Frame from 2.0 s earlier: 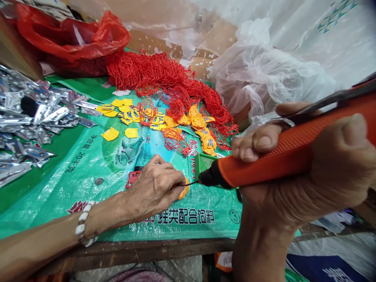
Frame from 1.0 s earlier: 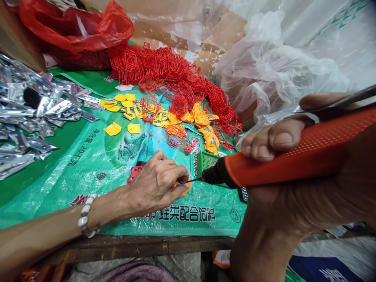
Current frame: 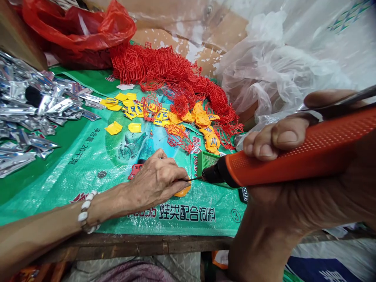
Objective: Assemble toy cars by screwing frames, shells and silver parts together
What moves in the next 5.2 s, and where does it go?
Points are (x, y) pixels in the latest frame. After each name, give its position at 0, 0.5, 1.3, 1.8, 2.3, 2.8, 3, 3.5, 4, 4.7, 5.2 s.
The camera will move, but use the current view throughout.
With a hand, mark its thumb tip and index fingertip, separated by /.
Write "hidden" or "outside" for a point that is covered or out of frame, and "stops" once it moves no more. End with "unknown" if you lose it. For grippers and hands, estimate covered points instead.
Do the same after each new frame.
orange electric screwdriver: (308, 149) (305, 151) (297, 153) (287, 157) (280, 155) (307, 141) (335, 130) (329, 125) (326, 125) (323, 122) (327, 125)
left hand: (188, 183)/(184, 187) (189, 182)/(185, 185) (186, 186)/(185, 183) (184, 190)/(186, 183) (185, 189)/(187, 183) (186, 188)/(185, 183) (181, 189)/(186, 185) (178, 188)/(186, 184) (180, 187)/(187, 179) (178, 187)/(186, 180) (177, 187)/(186, 180)
right hand: (364, 113)/(323, 102) (358, 114)/(332, 102) (325, 122)/(296, 119) (325, 129)/(282, 129) (345, 129)/(269, 129) (293, 132)/(286, 123) (307, 121)/(298, 115) (274, 125)/(276, 125) (274, 126)/(272, 125) (263, 123)/(266, 121) (274, 124)/(273, 123)

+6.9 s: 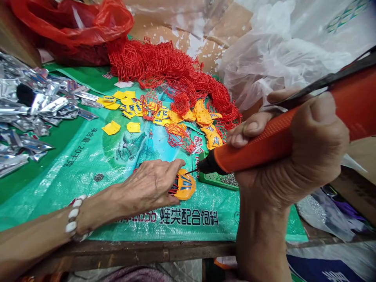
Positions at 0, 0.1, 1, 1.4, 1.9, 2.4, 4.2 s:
orange electric screwdriver: (288, 135) (286, 135) (323, 108) outside (345, 125) (342, 121) (294, 161)
left hand: (175, 196)/(181, 169) (175, 195)/(180, 171) (178, 194)/(179, 179) (177, 194)/(183, 181) (178, 192)/(182, 181) (176, 191)/(183, 180) (181, 200)/(181, 185)
right hand: (316, 100)/(275, 99) (311, 101)/(275, 99) (262, 111)/(264, 108) (315, 117)/(317, 115) (282, 124)/(285, 123) (275, 123)/(281, 120) (285, 131)/(279, 110)

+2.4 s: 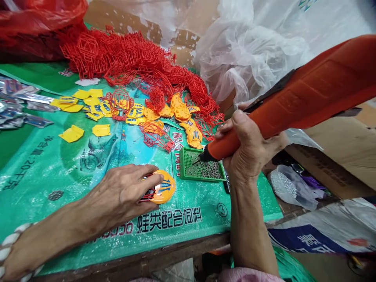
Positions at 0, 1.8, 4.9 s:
orange electric screwdriver: (294, 103) (240, 152) hidden
left hand: (154, 195)/(161, 182) (160, 204)/(159, 188) (168, 183)/(169, 182)

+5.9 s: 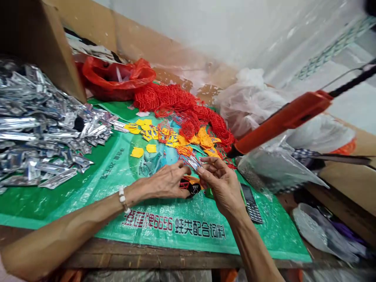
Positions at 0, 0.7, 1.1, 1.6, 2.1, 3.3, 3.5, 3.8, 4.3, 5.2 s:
orange electric screwdriver: (282, 121) (282, 121) (282, 121) (282, 121) (282, 121) (282, 121) (282, 121) (282, 121) (282, 121) (293, 126)
yellow and black toy car: (189, 185) (185, 188) (187, 201) (185, 202) (187, 191) (188, 198) (188, 202) (185, 202) (186, 197) (186, 203)
silver side panel: (193, 163) (196, 174) (192, 189) (200, 190) (189, 196) (186, 200) (187, 203) (186, 205) (187, 197) (184, 204)
left hand: (188, 192)/(190, 179) (188, 197)/(187, 168) (186, 215)/(192, 178) (183, 215)/(186, 188) (187, 215)/(190, 176) (185, 212)/(194, 187) (186, 215)/(192, 186) (189, 218)/(191, 187) (193, 204)/(188, 197) (182, 204)/(188, 204)
right hand: (199, 166)/(198, 162) (197, 177)/(196, 175) (193, 190)/(191, 191) (201, 187)/(202, 192) (195, 187)/(198, 210) (191, 200)/(199, 220) (199, 203)/(193, 198) (192, 210)/(190, 200) (188, 203)/(191, 197) (268, 124)/(273, 128)

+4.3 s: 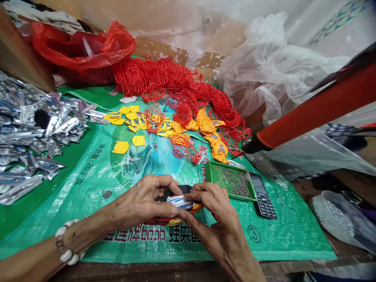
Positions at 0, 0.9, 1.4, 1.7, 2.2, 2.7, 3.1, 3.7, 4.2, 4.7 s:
orange electric screwdriver: (317, 108) (365, 82) hidden (375, 110) (344, 113) (332, 117) (332, 116) (330, 116) outside hidden
yellow and black toy car: (177, 201) (180, 207) (182, 196) (184, 190) (185, 189) (184, 190) (183, 190) (184, 190) stops
silver side panel: (179, 202) (177, 208) (181, 195) (183, 188) stops
left hand: (184, 214)/(182, 201) (173, 210)/(183, 208) unknown
right hand: (181, 209)/(185, 201) (302, 89)/(308, 95) (323, 102)/(293, 108) (273, 128)/(281, 118) (263, 123)/(263, 125) (258, 125)/(262, 124) (259, 125)/(262, 124) (255, 126)/(259, 127) (290, 109)/(302, 108) (271, 102)/(287, 110)

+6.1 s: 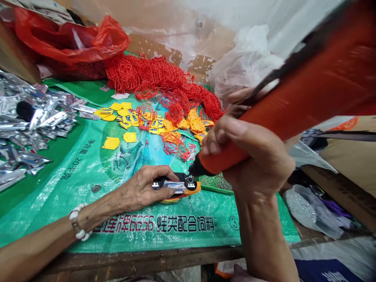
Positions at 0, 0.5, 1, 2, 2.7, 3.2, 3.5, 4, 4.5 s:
orange electric screwdriver: (292, 110) (313, 115) (289, 115) (289, 111) (287, 113) (289, 113) (290, 112) (285, 114) (291, 113)
left hand: (176, 190)/(180, 187) (173, 190)/(172, 186) (172, 191)/(171, 188) (169, 188)/(168, 188) stops

